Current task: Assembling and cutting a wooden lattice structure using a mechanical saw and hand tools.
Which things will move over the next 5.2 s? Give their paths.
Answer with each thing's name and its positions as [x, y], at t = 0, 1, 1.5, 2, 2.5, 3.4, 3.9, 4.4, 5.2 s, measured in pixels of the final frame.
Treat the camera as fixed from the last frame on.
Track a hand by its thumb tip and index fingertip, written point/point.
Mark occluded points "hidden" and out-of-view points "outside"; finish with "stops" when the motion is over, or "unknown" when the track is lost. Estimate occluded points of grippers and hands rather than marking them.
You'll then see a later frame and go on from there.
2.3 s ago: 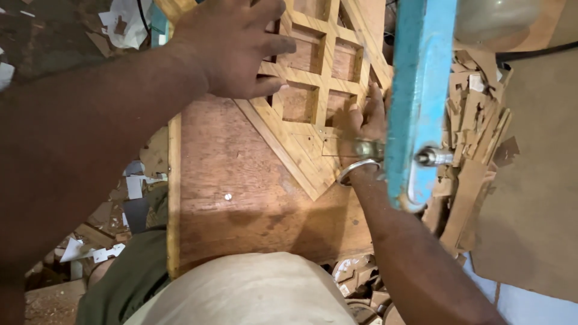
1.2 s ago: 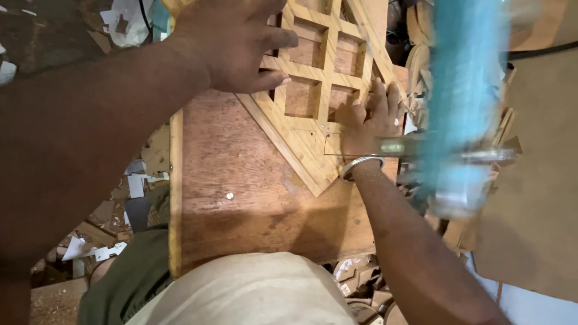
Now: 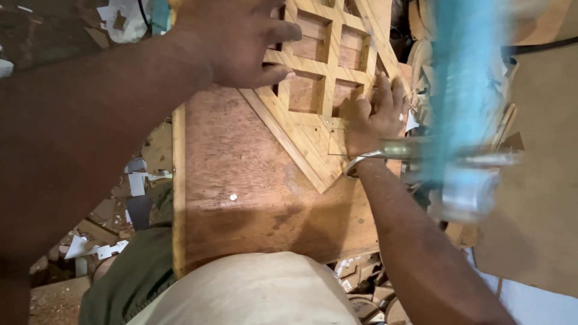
wooden lattice panel: [321, 63] [324, 61] [323, 60] [320, 40] [291, 36] [311, 62] [313, 61] [310, 66] [309, 66]
left hand: [285, 77]/[294, 25] [289, 74]/[299, 24] [290, 70]/[299, 24] [286, 71]/[299, 26] [286, 107]/[288, 64] [285, 97]/[289, 54] [287, 94]/[290, 52] [285, 93]/[292, 47] [284, 90]/[291, 43]
right hand: [362, 97]/[385, 74] [366, 95]/[390, 76] [366, 97]/[384, 77] [355, 97]/[368, 83] [360, 120]/[381, 94] [365, 121]/[384, 92] [369, 117]/[386, 89] [361, 115]/[383, 90] [364, 115]/[381, 88]

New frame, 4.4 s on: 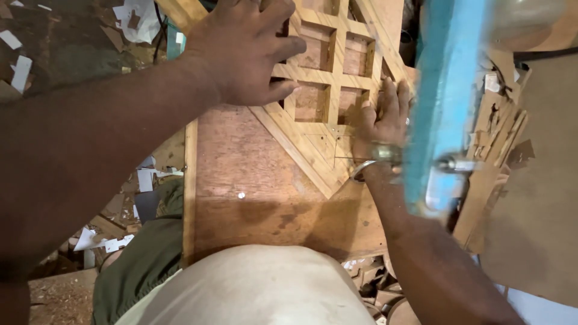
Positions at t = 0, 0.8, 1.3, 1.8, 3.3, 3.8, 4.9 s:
wooden lattice panel: [314, 56] [313, 56] [312, 56] [311, 54] [290, 2] [297, 13] [310, 30]
left hand: [290, 82]/[296, 35] [288, 80]/[295, 32] [284, 79]/[291, 29] [285, 78]/[291, 30] [333, 112]/[324, 68] [335, 112]/[329, 71] [333, 109]/[330, 70]
right hand: [366, 106]/[389, 79] [369, 106]/[387, 78] [369, 101]/[387, 76] [366, 101]/[383, 73] [379, 95]/[402, 74] [396, 79]/[410, 57] [393, 95]/[406, 72]

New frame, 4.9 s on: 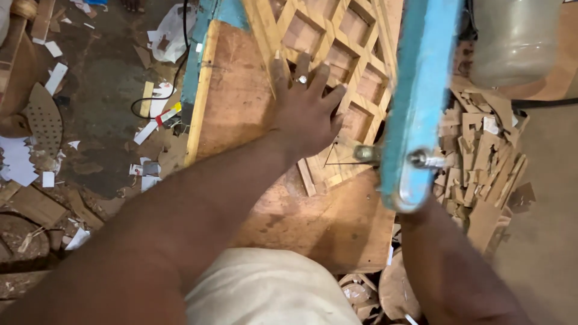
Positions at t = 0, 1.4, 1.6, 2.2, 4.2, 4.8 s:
wooden lattice panel: [325, 50] outside outside [416, 28] [400, 243] [414, 271]
left hand: [341, 118]/[340, 84] [349, 113]/[353, 85] [354, 119]/[360, 91] [323, 124]/[328, 87] [344, 120]/[352, 96] [345, 125]/[355, 99]
right hand: [394, 112]/[406, 93] [415, 141]/[422, 146] [414, 146]/[417, 156] [371, 184]/[416, 164] [383, 265]/[377, 258] [380, 296]/[364, 285]

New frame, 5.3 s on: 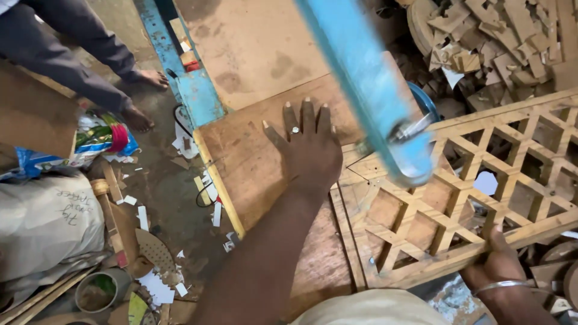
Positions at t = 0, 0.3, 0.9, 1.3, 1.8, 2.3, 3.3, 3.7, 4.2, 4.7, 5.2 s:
wooden lattice panel: [470, 185] [467, 191] [464, 184] [464, 180] [464, 175] [466, 165] [470, 161] [489, 160] [480, 159] [477, 155] [475, 153]
right hand: [498, 225]/[477, 216] [499, 228]/[477, 223] [503, 221]/[483, 213] [505, 215]/[488, 208] [506, 211]/[488, 205] [505, 201]/[485, 193] [506, 195]/[487, 189] [500, 207]/[478, 196] [507, 203]/[487, 193] [507, 197]/[487, 188] [506, 193]/[484, 184]

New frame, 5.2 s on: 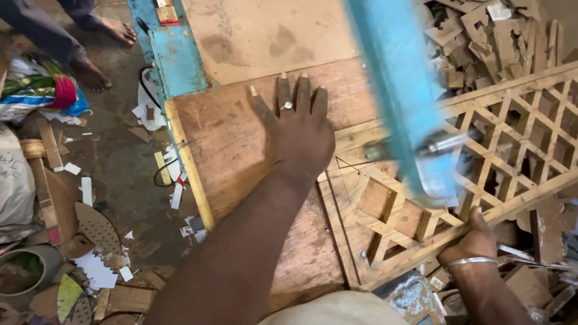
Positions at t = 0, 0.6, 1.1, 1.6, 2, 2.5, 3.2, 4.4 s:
left hand: [322, 121]/[319, 87] [322, 122]/[319, 87] [322, 121]/[319, 84] [322, 117]/[316, 83] [321, 115]/[316, 81] [320, 114]/[317, 80] [317, 110]/[313, 76] [314, 103]/[310, 71]
right hand: [478, 210]/[458, 199] [476, 210]/[457, 199] [471, 209]/[456, 205] [476, 203]/[460, 203] [474, 201]/[464, 210] [431, 208]/[432, 202] [405, 201]/[410, 178] [406, 199]/[412, 183]

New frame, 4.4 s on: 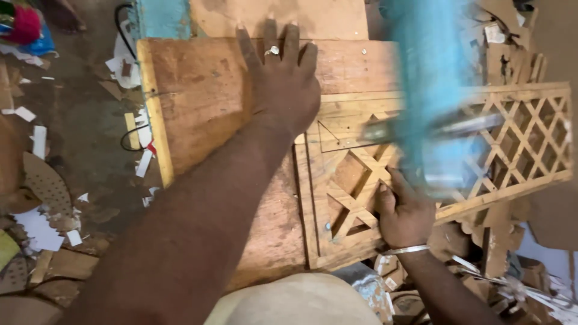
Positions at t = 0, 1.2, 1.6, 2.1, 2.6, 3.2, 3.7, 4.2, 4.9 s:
wooden lattice panel: [456, 158] [455, 157] [453, 153] [454, 151] [453, 151] [452, 149] [455, 150] [458, 150] [474, 150]
left hand: [309, 71]/[310, 37] [304, 71]/[304, 38] [307, 69]/[306, 36] [305, 68]/[306, 35] [306, 66]/[306, 33] [305, 69]/[306, 32] [306, 65]/[306, 31] [307, 64]/[308, 30] [305, 59]/[305, 24]
right hand: [385, 189]/[393, 175] [382, 185]/[388, 167] [382, 182]/[388, 166] [383, 180]/[392, 164] [384, 180]/[395, 163] [382, 180]/[392, 162] [384, 182]/[395, 162] [383, 177]/[392, 155] [387, 174]/[393, 178]

